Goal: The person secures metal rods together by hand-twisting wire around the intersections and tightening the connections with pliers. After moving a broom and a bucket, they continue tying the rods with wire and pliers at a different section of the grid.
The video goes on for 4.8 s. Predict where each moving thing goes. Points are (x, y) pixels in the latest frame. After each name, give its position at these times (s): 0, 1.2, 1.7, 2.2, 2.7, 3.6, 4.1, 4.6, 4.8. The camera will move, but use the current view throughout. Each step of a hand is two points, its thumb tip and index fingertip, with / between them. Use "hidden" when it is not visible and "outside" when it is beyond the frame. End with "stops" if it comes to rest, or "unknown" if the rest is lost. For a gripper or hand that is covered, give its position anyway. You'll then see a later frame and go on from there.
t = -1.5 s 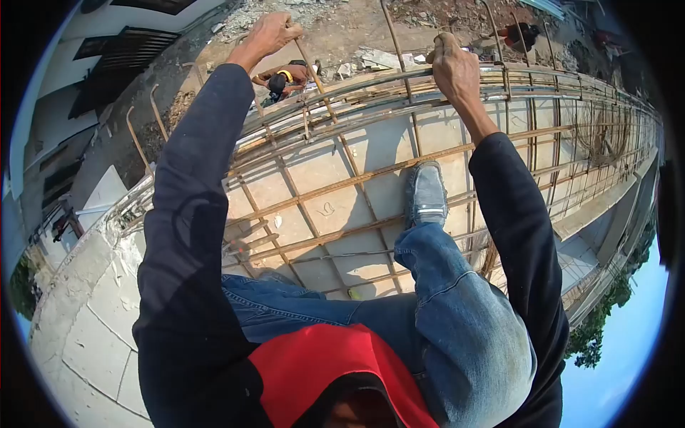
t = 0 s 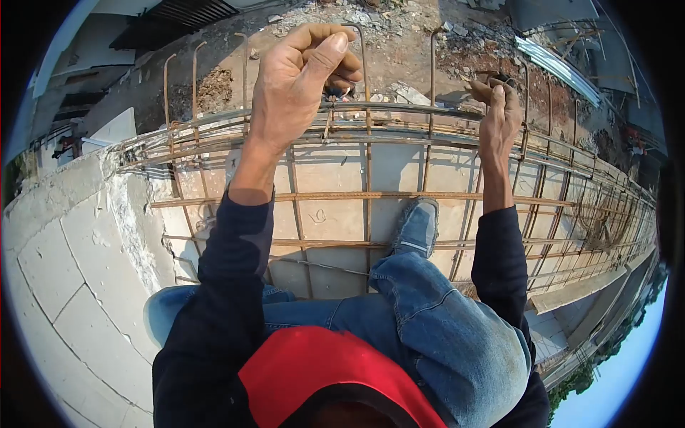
thin piece of tie wire: (412, 75) (392, 177) (366, 196) (367, 200) (369, 203) (365, 216) (385, 198) (347, 181) (311, 194)
left hand: (341, 44)/(351, 37) (361, 211)/(358, 210) (360, 204)/(357, 204) (365, 209)/(358, 208) (364, 193)/(364, 196) (361, 195)/(363, 198) (374, 180)/(383, 190) (341, 133)/(327, 131) (221, 184)/(218, 170)
right hand: (500, 87)/(488, 82) (415, 169)/(412, 166) (384, 182)/(381, 178) (382, 191)/(386, 189) (373, 217)/(372, 204) (385, 208)/(379, 202) (387, 216)/(381, 206) (385, 214)/(378, 207) (382, 214)/(368, 204)

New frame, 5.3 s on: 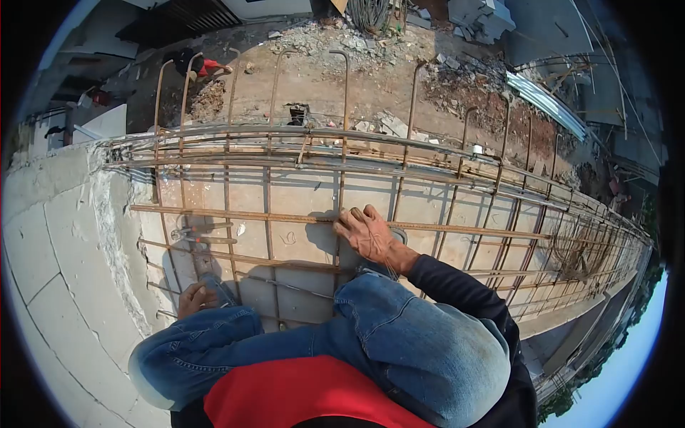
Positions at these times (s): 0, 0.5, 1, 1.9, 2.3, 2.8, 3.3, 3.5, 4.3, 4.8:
long pliers with orange-banded handles: (201, 233) (201, 233) (198, 237) (265, 168) (423, 264) (361, 243) (366, 242) (365, 255) (373, 258) (375, 256)
thin piece of tie wire: (330, 214) hidden hidden hidden (349, 228) (344, 226) (333, 223) hidden hidden hidden
left hand: (201, 289)/(204, 283) (222, 307)/(237, 299) (218, 232)/(225, 238) (259, 200)/(249, 170) (352, 240)/(360, 244) (351, 234)/(362, 236) (340, 255)/(338, 235) (361, 261)/(369, 244) (370, 252)/(372, 251) (378, 259)/(379, 248)
right hand: (347, 234)/(339, 225) (345, 229)/(348, 226) (357, 267)/(345, 241) (266, 227)/(252, 178) (404, 259)/(384, 232) (383, 268)/(361, 235) (382, 261)/(390, 244) (364, 282)/(373, 275) (375, 293)/(385, 274) (383, 281)/(398, 259)

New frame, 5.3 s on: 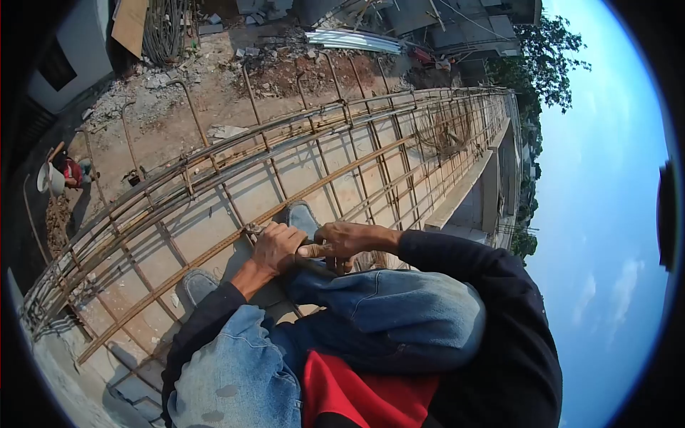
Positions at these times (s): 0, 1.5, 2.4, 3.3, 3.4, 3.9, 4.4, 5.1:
long pliers with orange-banded handles: (298, 247) (259, 214) hidden (329, 181) stops
thin piece of tie wire: hidden (219, 233) (206, 229) (204, 263) (190, 272) (89, 359) (203, 190) (247, 243)
left hand: (299, 246)/(301, 240) (210, 228)/(223, 224) (193, 231)/(204, 233) (106, 33)/(157, 27) (79, 103)/(117, 84) unknown
right hand: (303, 253)/(317, 264) (322, 214)/(292, 211) (341, 214)/(335, 212) (363, 60)/(300, 36) (364, 58)/(319, 44) (432, 45)/(414, 3) (318, 123)/(304, 121) (257, 238)/(251, 235)

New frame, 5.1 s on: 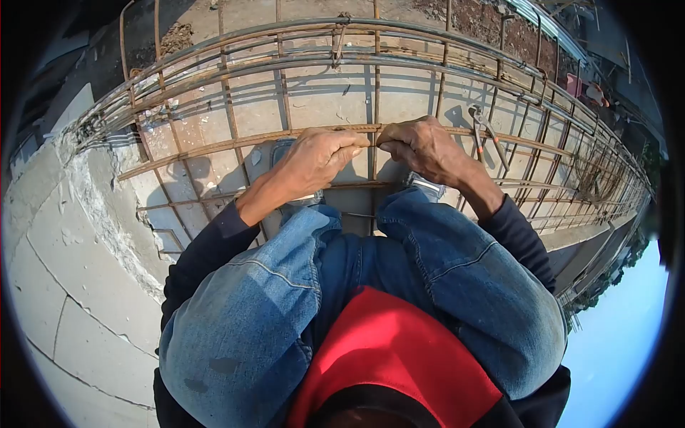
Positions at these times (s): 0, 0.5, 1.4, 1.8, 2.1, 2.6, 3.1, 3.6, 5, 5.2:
thin piece of tie wire: (374, 146) (349, 165) (232, 257) hidden hidden hidden (340, 233) (339, 239) (353, 247) (353, 246)
broom-like bundle of brown strands: (499, 264) (499, 264) (499, 264) (499, 264) (499, 264) (499, 264) (499, 264) (470, 296) (480, 298) (480, 298)
left hand: (354, 156)/(363, 135) (332, 165)/(335, 163) (221, 262)/(219, 253) (250, 350)/(251, 346) (260, 326)/(259, 322) (322, 228)/(317, 220) (327, 232)/(324, 230) (332, 243)/(326, 239) (338, 257)/(345, 247) (338, 258)/(343, 249)
right hand: (389, 148)/(383, 140) (435, 136)/(436, 131) (475, 329)/(467, 321) (425, 323)/(424, 314) (439, 293)/(437, 284) (408, 233)/(405, 225) (403, 243)/(403, 235) (441, 271)/(462, 272) (362, 243)/(363, 240) (361, 245)/(361, 239)

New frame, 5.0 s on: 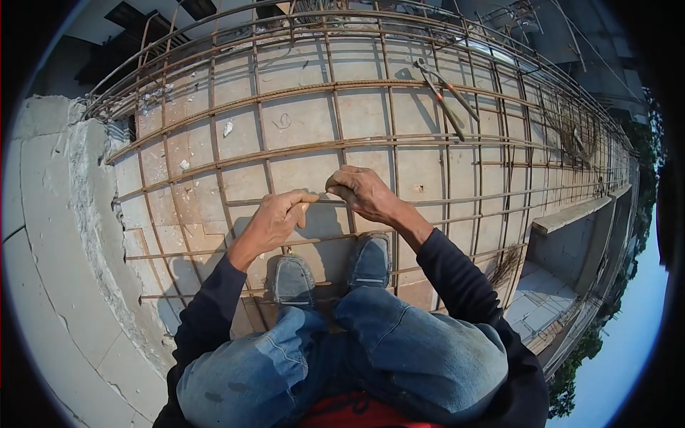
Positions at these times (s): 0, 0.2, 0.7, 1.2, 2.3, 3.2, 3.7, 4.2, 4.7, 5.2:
thin piece of tie wire: (323, 197) (323, 194) (313, 179) (326, 164) (335, 155) (337, 147) (346, 138) (407, 94) (343, 159) (350, 160)
left hand: (306, 207)/(314, 202) (305, 206)/(313, 206) (299, 190)/(306, 191) (317, 176)/(320, 177) (329, 157)/(332, 163) (335, 159)/(335, 164) (342, 125)/(340, 122) (445, 146)/(448, 140) (328, 137)/(325, 128) (338, 151)/(342, 138)
right hand: (333, 189)/(334, 187) (332, 190)/(331, 187) (359, 146)/(358, 138) (358, 139)/(357, 134) (356, 136)/(349, 130) (350, 140)/(347, 132) (352, 154)/(349, 146) (344, 161)/(340, 146) (419, 105)/(442, 82) (452, 107)/(451, 92)

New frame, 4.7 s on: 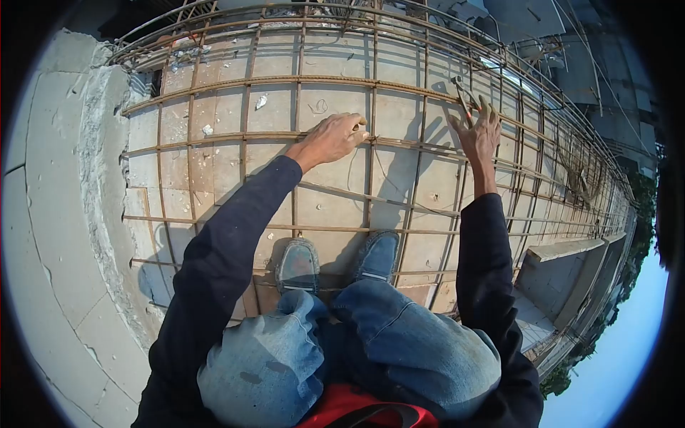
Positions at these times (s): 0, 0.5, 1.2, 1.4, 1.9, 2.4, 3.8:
long pliers with orange-banded handles: (469, 105) (478, 104) (398, 154) (391, 152) (397, 185) (421, 170) (433, 168)
thin piece of tie wire: (374, 155) (378, 157) (381, 160) (375, 162) (359, 142) (368, 140) (373, 142)
left hand: (363, 131)/(361, 122) (369, 146)/(374, 135) (362, 142)/(368, 135) (361, 144)/(368, 135) (404, 179)/(411, 156) (421, 168)/(417, 168) (425, 163)/(425, 161)
right hand: (451, 119)/(477, 103) (480, 128)/(482, 114) (417, 181)/(417, 168) (406, 175)/(405, 159) (382, 187)/(386, 187) (429, 195)/(435, 169) (445, 182)/(448, 179)

